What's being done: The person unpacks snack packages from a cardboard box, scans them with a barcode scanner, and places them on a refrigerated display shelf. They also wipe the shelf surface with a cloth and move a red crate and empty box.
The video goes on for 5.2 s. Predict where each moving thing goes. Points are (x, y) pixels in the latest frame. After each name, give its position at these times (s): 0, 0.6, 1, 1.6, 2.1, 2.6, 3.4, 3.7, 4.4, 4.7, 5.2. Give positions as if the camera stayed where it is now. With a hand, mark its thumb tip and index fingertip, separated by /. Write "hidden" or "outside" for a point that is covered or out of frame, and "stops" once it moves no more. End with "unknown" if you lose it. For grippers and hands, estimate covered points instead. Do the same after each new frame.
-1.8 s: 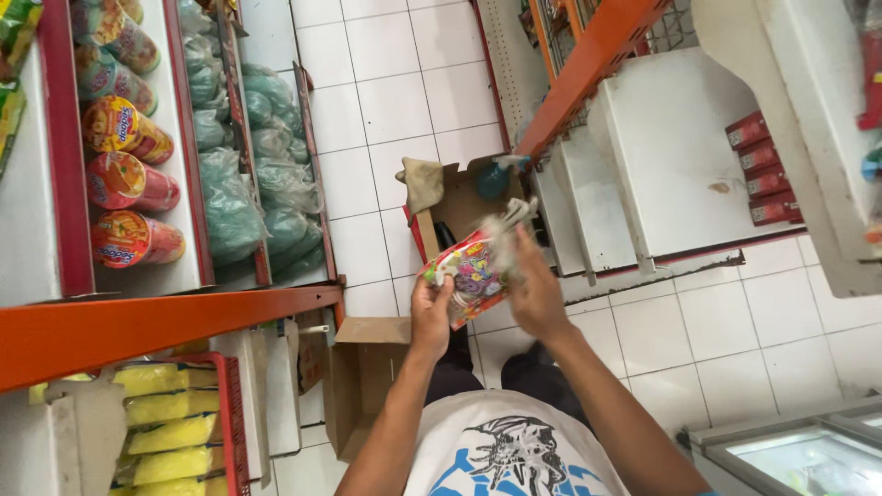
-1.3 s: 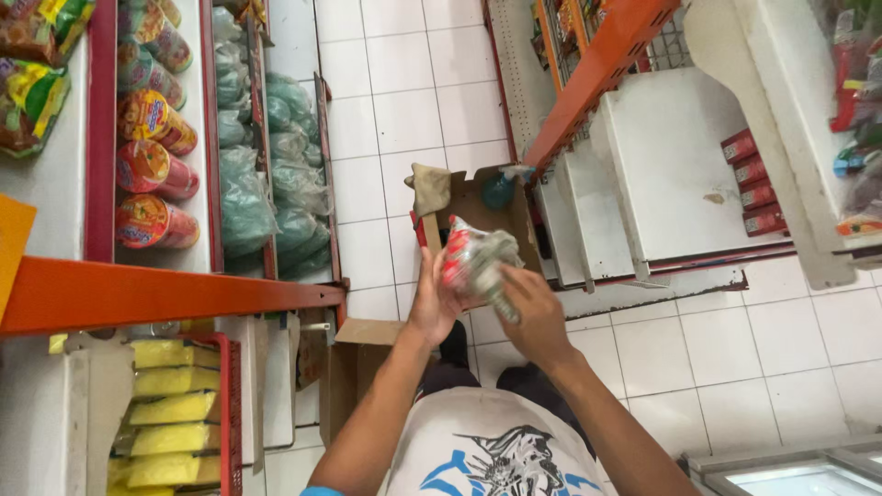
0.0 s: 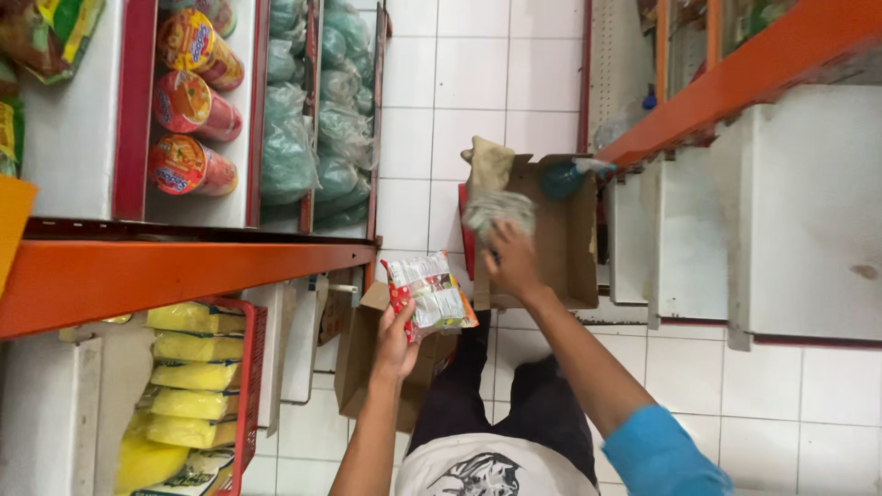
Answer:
colorful jelly snack package: (427, 292) (470, 257) (480, 255) (483, 266) (498, 280) (520, 298) (552, 313) (559, 347) (533, 256) (542, 277) (528, 287)
black barcode scanner: (505, 229) (505, 229) (505, 229) (541, 249) (599, 301) (651, 361) (644, 344) (661, 376) (591, 427) (593, 465) (627, 425)
left hand: (410, 302)/(417, 287) (461, 261)/(464, 254) (470, 263)/(471, 252) (465, 271)/(466, 258) (480, 283)/(478, 267) (497, 306)/(504, 280) (546, 311)/(547, 258) (566, 328)/(552, 321) (485, 264)/(504, 265) (494, 281)/(511, 291) (471, 271)/(493, 289)
right hand: (489, 257)/(491, 235) (523, 287)/(527, 271) (502, 275)/(493, 252) (533, 266)/(545, 257) (607, 276)/(586, 283) (617, 332)/(595, 297) (571, 324)/(577, 309) (577, 339)/(583, 316) (531, 367)/(542, 365) (529, 385)/(545, 363) (553, 358)/(559, 346)

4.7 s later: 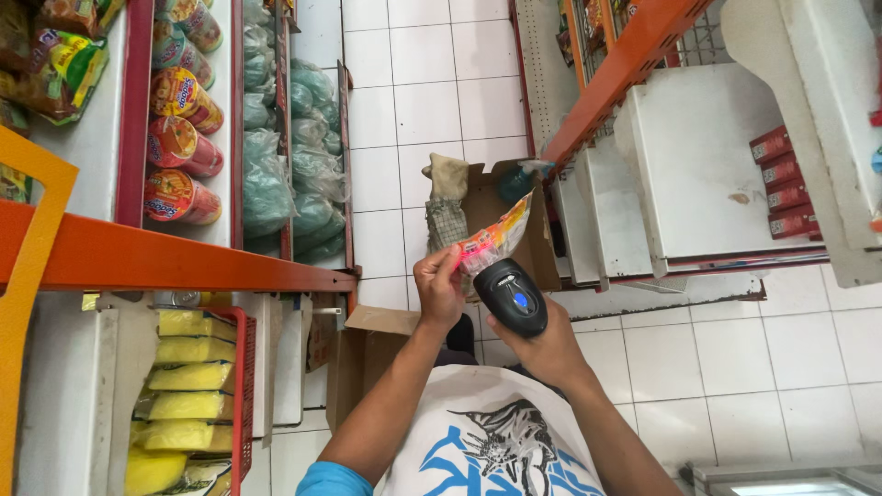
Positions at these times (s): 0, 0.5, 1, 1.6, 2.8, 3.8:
colorful jelly snack package: (492, 241) (480, 247) (506, 266) (581, 255) outside outside
black barcode scanner: (511, 296) (538, 284) (579, 246) (633, 350) outside outside
left hand: (453, 251)/(468, 256) (431, 240)/(452, 254) (481, 297)/(477, 289) (542, 280)/(550, 265) outside (798, 236)/(812, 223)
right hand: (490, 322)/(501, 305) (509, 303)/(515, 296) (539, 279)/(550, 255) (607, 318)/(639, 294) outside outside

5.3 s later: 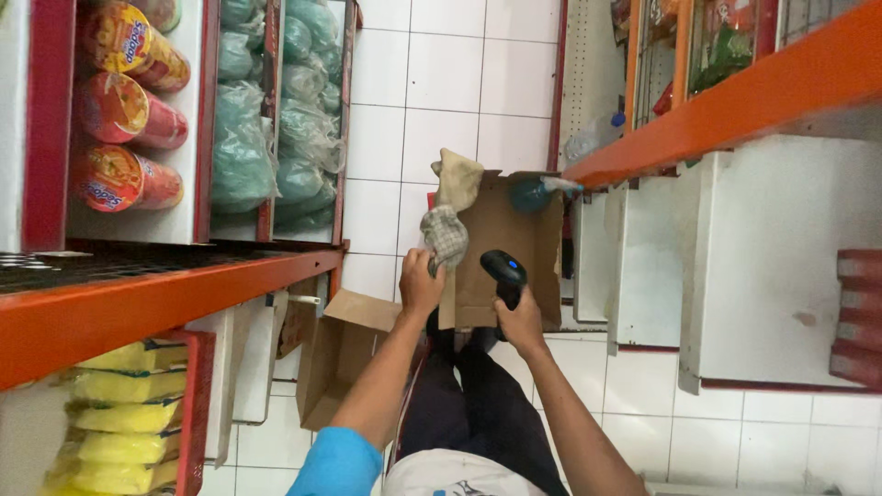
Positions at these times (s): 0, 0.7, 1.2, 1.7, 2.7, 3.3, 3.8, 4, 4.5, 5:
checkered cloth: (444, 236) (461, 204) (437, 216) (438, 232) (441, 255) (464, 188) (488, 186) (484, 198) (477, 242) (478, 237)
black barcode scanner: (504, 274) (510, 242) (500, 232) (497, 216) (482, 240) (531, 179) (513, 211) (510, 213) (502, 223) (460, 238)
beige rag: (458, 180) (451, 174) (413, 206) (416, 207) (440, 224) (435, 161) (468, 158) (476, 176) (453, 213) (451, 212)
blue spray bottle: (535, 194) (535, 194) (535, 194) (509, 209) hidden (539, 157) (500, 232) stops
Orange Water cardboard box: (502, 248) (500, 262) (483, 270) (480, 281) (435, 292) (458, 266) (420, 264) (412, 261) (380, 220) (380, 220)
left hand: (443, 265)/(433, 256) (452, 223)/(445, 213) (434, 240)/(426, 231) (437, 252)/(423, 235) (434, 266)/(424, 245) (456, 201)/(446, 181) (478, 198)/(473, 180) (477, 210)/(474, 189) (465, 261)/(462, 237) (431, 267)/(423, 256)
right hand: (495, 298)/(508, 283) (503, 264)/(515, 253) (506, 255)/(519, 236) (510, 236)/(508, 210) (480, 260)/(489, 248) (535, 200)/(551, 180) (506, 224)/(520, 213) (503, 227)/(513, 217) (501, 241)/(514, 228) (462, 257)/(475, 244)

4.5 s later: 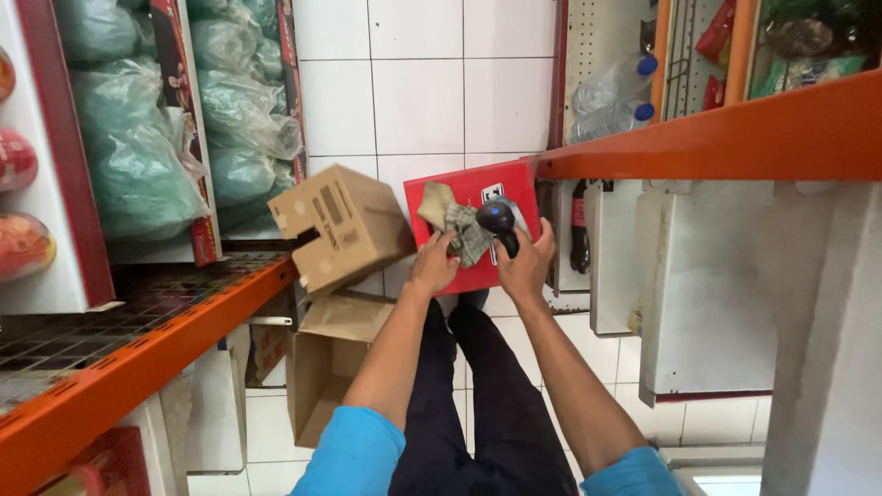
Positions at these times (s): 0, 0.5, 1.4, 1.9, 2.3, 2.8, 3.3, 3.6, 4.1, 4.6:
black barcode scanner: (498, 223) (453, 232) (421, 254) (453, 231) (442, 249) (441, 236) (436, 243) stops
Orange Water cardboard box: (340, 227) (340, 227) (340, 234) (340, 230) (337, 233) (339, 235) (332, 233) (306, 242) (324, 384) outside
left hand: (456, 260)/(451, 231) (417, 269)/(406, 256) (373, 273)/(370, 278) (380, 277)/(376, 283) (380, 279)/(377, 285) (381, 284)/(380, 290) (376, 293)/(369, 289) (372, 315)/(365, 306) (398, 481)/(361, 444) outside
right hand: (498, 243)/(514, 226) (453, 255)/(468, 238) (414, 277)/(411, 249) (443, 245)/(456, 223) (444, 262)/(452, 232) (441, 266)/(449, 238) (434, 279)/(444, 245) (395, 343)/(365, 320) (405, 480)/(337, 490) outside

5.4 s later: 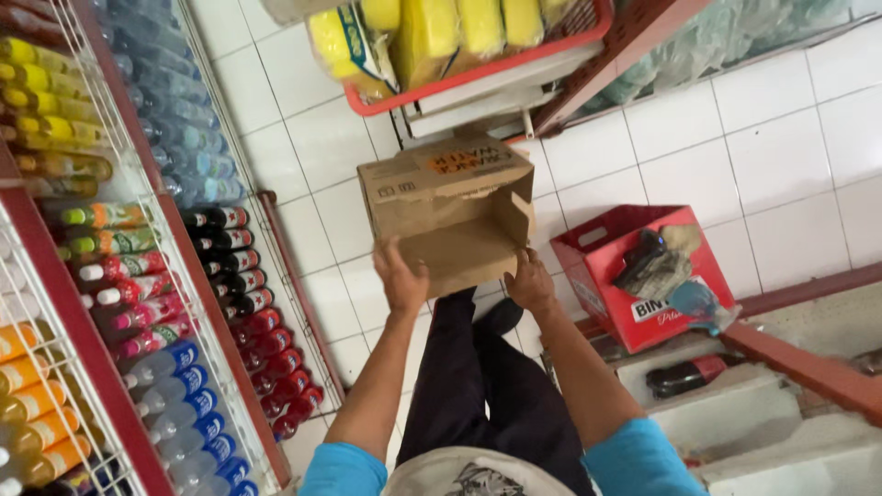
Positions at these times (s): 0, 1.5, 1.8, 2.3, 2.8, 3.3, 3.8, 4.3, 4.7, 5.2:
checkered cloth: (663, 273) (663, 273) (663, 273) (663, 273) (663, 273) (675, 247) (626, 249) (442, 274) (257, 280) (143, 144)
black barcode scanner: (639, 258) (639, 258) (639, 258) (639, 258) (639, 258) (643, 229) (604, 223) (390, 286) (173, 306) (39, 105)
red Bintang crate: (645, 276) (645, 276) (645, 276) (648, 277) (650, 265) (652, 258) stops
left hand: (421, 263)/(393, 238) (576, 280)/(568, 282) (586, 283)/(594, 260) (595, 273)/(591, 239) (599, 260)/(603, 228) (632, 251)/(627, 233) (599, 246)/(592, 228) (406, 302)/(404, 286) (213, 328)/(220, 308) (77, 122)/(96, 109)
right hand: (506, 273)/(517, 242) (600, 314)/(611, 319) (615, 325)/(629, 345) (618, 329)/(636, 340) (642, 328)/(633, 329) (673, 252)/(714, 248) (631, 249)/(659, 247) (438, 288)/(445, 266) (235, 305)/(249, 273) (129, 170)/(87, 115)

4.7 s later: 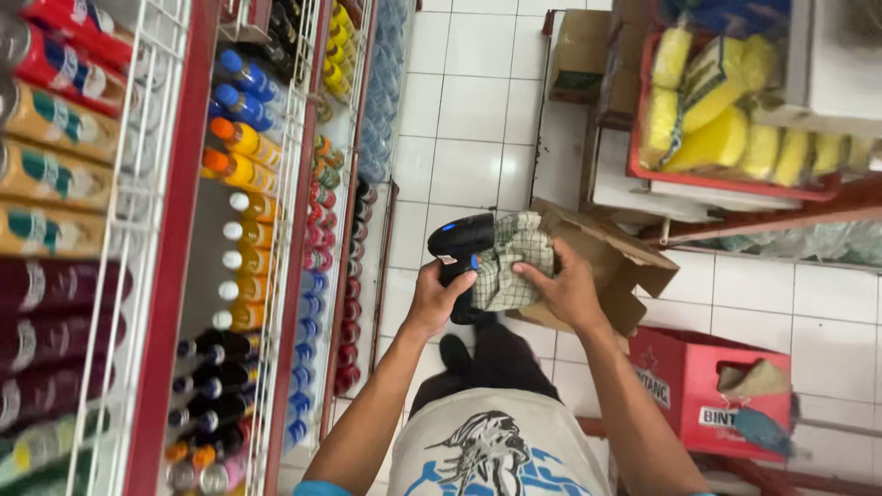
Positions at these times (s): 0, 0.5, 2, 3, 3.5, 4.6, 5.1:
checkered cloth: (513, 260) (471, 135) (639, 33) outside outside outside outside
black barcode scanner: (460, 251) (440, 80) outside hidden hidden outside outside
left hand: (473, 279)/(474, 268) (451, 105)/(456, 102) (633, 20)/outside outside outside outside outside
right hand: (514, 270)/(529, 253) (472, 150)/(473, 106) (638, 16)/(658, 21) outside outside outside outside

